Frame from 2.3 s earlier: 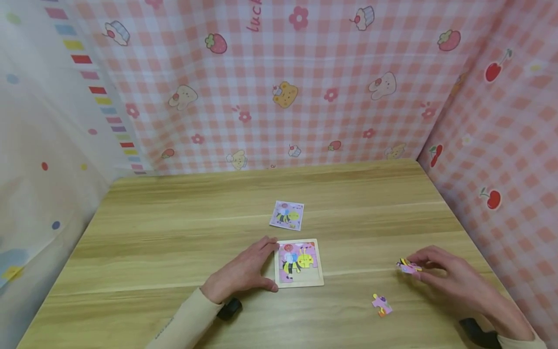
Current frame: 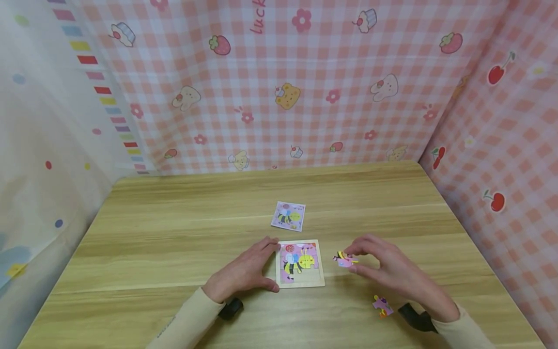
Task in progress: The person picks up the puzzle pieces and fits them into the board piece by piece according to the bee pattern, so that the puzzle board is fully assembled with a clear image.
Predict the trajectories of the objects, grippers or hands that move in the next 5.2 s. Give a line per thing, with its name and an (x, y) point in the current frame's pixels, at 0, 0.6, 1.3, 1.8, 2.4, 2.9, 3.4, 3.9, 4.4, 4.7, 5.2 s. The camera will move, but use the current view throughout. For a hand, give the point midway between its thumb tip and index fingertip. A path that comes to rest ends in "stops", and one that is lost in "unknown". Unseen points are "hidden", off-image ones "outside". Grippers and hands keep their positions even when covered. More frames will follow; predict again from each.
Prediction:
pink puzzle piece with yellow and black bee stripes: (345, 260) (333, 261) (317, 268) (307, 272) (302, 274) stops
right hand: (343, 258) (331, 259) (315, 265) (306, 269) (300, 272) (295, 273) stops

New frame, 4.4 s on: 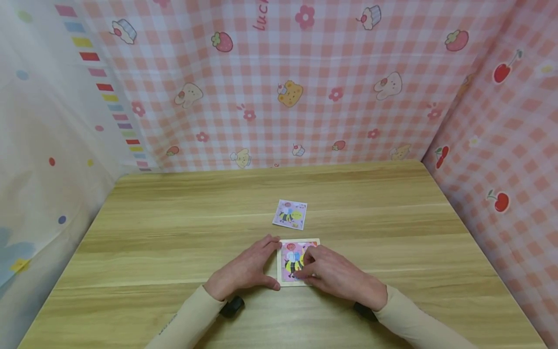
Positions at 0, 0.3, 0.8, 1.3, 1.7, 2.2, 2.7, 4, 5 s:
pink puzzle piece with orange and yellow spot: (382, 305) (382, 305) (382, 305) (382, 305) (382, 305) (382, 305) (382, 305) (385, 306) (368, 284)
left hand: (281, 261) (281, 261) (284, 267) (287, 273) stops
right hand: (297, 275) (298, 275) (298, 275) (303, 277) (306, 280) (308, 279) (332, 263) (377, 300) (364, 279)

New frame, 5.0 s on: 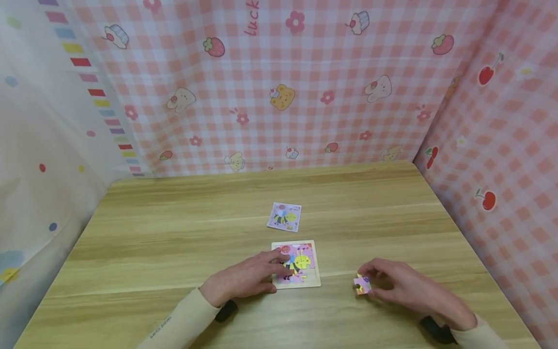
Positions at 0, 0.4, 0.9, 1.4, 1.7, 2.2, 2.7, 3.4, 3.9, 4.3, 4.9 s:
pink puzzle piece with orange and yellow spot: (362, 284) (354, 280) (345, 275) (329, 271) (320, 273) (309, 276) stops
right hand: (358, 279) (351, 276) (342, 269) (327, 268) (319, 270) (311, 273) stops

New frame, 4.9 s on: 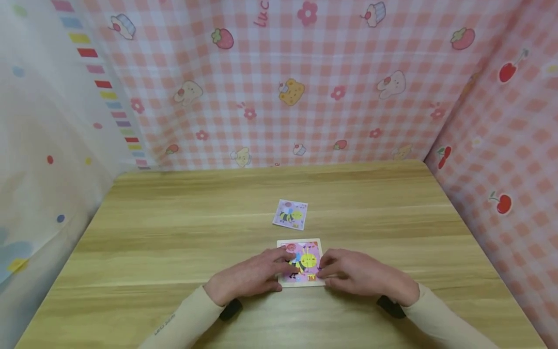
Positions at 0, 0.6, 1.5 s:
right hand: (318, 276) (317, 280) (312, 262)

